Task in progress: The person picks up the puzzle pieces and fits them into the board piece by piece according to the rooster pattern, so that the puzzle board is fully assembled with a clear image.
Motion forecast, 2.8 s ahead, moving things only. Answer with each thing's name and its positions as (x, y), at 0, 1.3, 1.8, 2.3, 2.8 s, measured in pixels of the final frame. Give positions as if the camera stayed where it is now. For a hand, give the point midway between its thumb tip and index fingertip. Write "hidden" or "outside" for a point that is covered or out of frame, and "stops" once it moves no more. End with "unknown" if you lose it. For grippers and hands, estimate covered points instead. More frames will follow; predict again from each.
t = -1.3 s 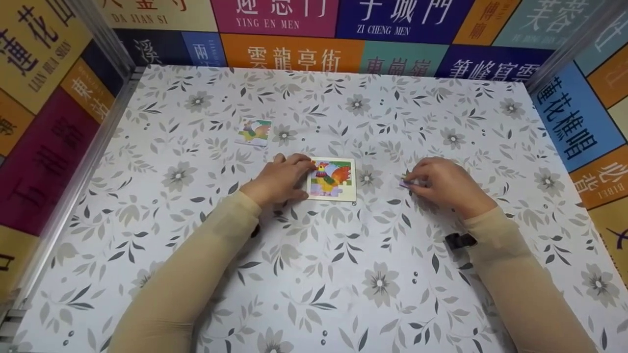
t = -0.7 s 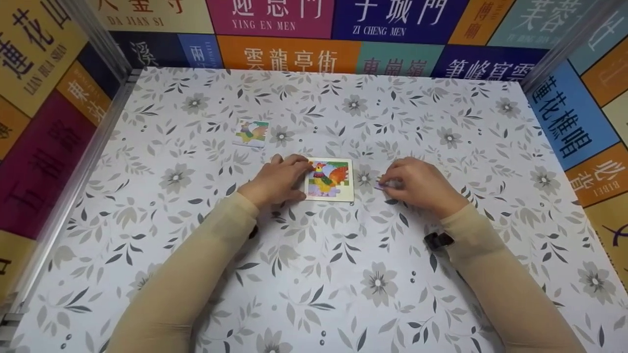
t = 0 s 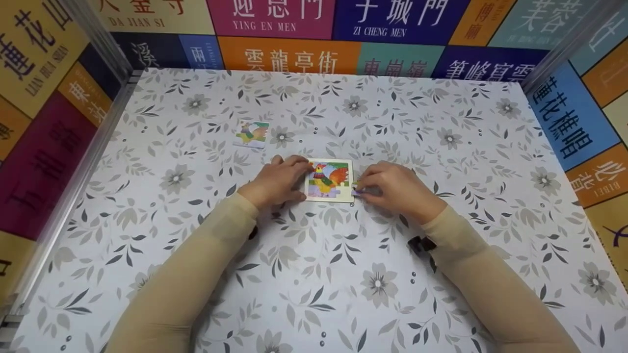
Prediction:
small purple puzzle piece: (356, 192) (344, 192) stops
right hand: (366, 189) (350, 192) stops

